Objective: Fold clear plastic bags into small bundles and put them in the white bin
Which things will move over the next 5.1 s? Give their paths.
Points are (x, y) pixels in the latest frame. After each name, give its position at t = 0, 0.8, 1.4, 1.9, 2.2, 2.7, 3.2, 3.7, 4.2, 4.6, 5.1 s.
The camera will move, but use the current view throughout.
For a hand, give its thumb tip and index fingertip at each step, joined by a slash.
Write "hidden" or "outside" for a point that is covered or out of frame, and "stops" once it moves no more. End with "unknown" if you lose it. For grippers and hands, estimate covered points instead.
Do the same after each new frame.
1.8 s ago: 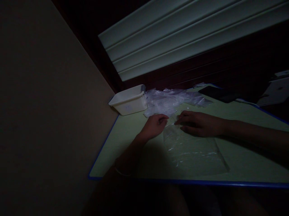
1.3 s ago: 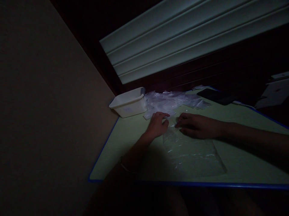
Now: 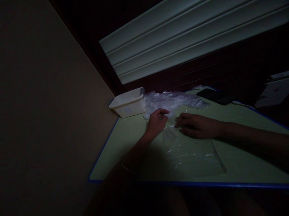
left hand: (166, 117)/(168, 113) (168, 121)/(172, 116) (172, 126)/(180, 119) (175, 131)/(184, 122) (176, 131)/(183, 122) (176, 132)/(181, 124) (178, 134)/(182, 124) (182, 138)/(182, 126) (182, 138)/(187, 128) (186, 139)/(192, 129) (175, 133)/(181, 131)
right hand: (183, 132)/(175, 129) (187, 128)/(183, 125) (187, 128)/(182, 124) (186, 126)/(182, 124) (186, 121)/(182, 119) (187, 113)/(189, 111) (187, 115)/(187, 116) (185, 114)/(184, 109) (185, 113)/(183, 107) (185, 112)/(183, 107) (185, 115)/(181, 108)

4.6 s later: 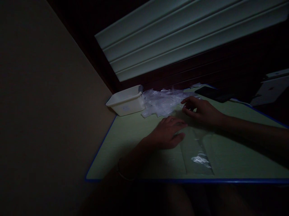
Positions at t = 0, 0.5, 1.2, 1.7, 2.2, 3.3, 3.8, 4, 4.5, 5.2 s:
left hand: (185, 136)/(191, 126) (174, 130)/(179, 128) (178, 133)/(180, 132) (178, 135)/(171, 133) (178, 135)/(170, 133) (179, 134)/(181, 129) (178, 134)/(179, 129) (178, 135)/(179, 129) (179, 135)/(179, 128) (179, 133)/(183, 126)
right hand: (183, 110)/(181, 105) (184, 112)/(180, 106) (181, 116)/(177, 110) (182, 112)/(178, 109) (183, 116)/(178, 110) (185, 119)/(179, 114) (190, 130)/(182, 125) (192, 129)/(183, 124) (190, 128)/(192, 127) (191, 126)/(190, 127)

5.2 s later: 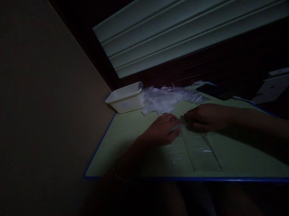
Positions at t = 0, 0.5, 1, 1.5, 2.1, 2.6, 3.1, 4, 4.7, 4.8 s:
left hand: (180, 131)/(184, 124) (182, 136)/(185, 126) (181, 138)/(186, 127) (183, 139)/(186, 122) (179, 132)/(184, 123) (167, 120)/(169, 119) (171, 122)/(171, 121) (177, 130)/(181, 127) stops
right hand: (192, 124)/(191, 125) (197, 124)/(195, 128) (187, 109)/(193, 114) (182, 107)/(183, 116) (182, 106)/(182, 111) (184, 114)/(185, 116) (190, 117)/(198, 119) (193, 125)/(203, 127) (183, 118)/(189, 120) (180, 118)/(186, 117)

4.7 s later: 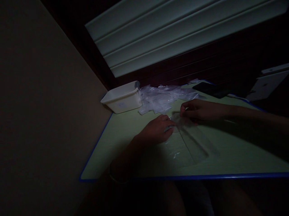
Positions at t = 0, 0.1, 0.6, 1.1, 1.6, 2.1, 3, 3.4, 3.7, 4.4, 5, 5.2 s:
clear plastic bag: (186, 142) (184, 141) (178, 140) (176, 142) (176, 143) (177, 145) stops
left hand: (174, 130)/(177, 126) (174, 129)/(178, 126) (165, 123)/(168, 124) (163, 117)/(161, 123) (166, 124)/(162, 120) (168, 125)/(165, 120) (169, 129)/(172, 121) (169, 129)/(172, 121) (169, 129)/(171, 120) (169, 128)/(172, 118) (165, 125)/(163, 125) (165, 126)/(164, 125)
right hand: (180, 116)/(185, 118) (177, 116)/(182, 116) (178, 110)/(179, 115) (175, 117)/(173, 122) (176, 118)/(175, 117) (180, 124)/(172, 125) (180, 122)/(171, 120) (180, 120)/(172, 119) (179, 123)/(172, 122) (177, 128)/(169, 117) (173, 119)/(172, 118) (173, 120)/(173, 118)

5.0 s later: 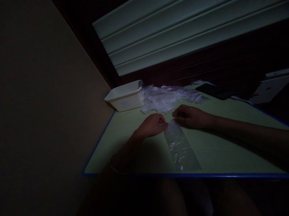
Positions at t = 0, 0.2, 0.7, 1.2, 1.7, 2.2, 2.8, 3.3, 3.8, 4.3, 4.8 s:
clear plastic bag: (181, 145) (180, 145) (177, 143) (178, 137) (178, 130) (177, 124) (177, 127) (177, 136) (172, 138) (170, 139) (169, 139)
left hand: (167, 124)/(165, 124) (167, 125)/(166, 125) (167, 123)/(167, 124) (173, 122)/(169, 113) (174, 120)/(170, 116) (173, 123)/(170, 121) (172, 125)/(168, 124) (162, 129)/(171, 122) (165, 124)/(170, 120) (187, 176)/(176, 156) (192, 183)/(177, 156)
right hand: (175, 119)/(175, 118) (175, 120)/(175, 118) (176, 115)/(175, 114) (175, 116)/(173, 110) (175, 118)/(180, 118) (178, 122)/(180, 120) (179, 120)/(180, 118) (185, 133)/(179, 130) (183, 134)/(179, 133) (181, 138)/(179, 135) (180, 144)/(178, 144)

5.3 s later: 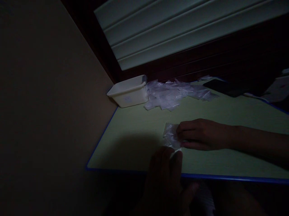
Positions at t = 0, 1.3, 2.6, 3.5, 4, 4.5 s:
left hand: (197, 184)/(183, 155) (190, 177)/(181, 158) (194, 180)/(182, 155) (191, 178)/(183, 155) stops
right hand: (184, 145)/(180, 143) (187, 148)/(182, 148) (188, 127)/(180, 124) (201, 145)/(181, 143) (203, 147)/(195, 145) unknown

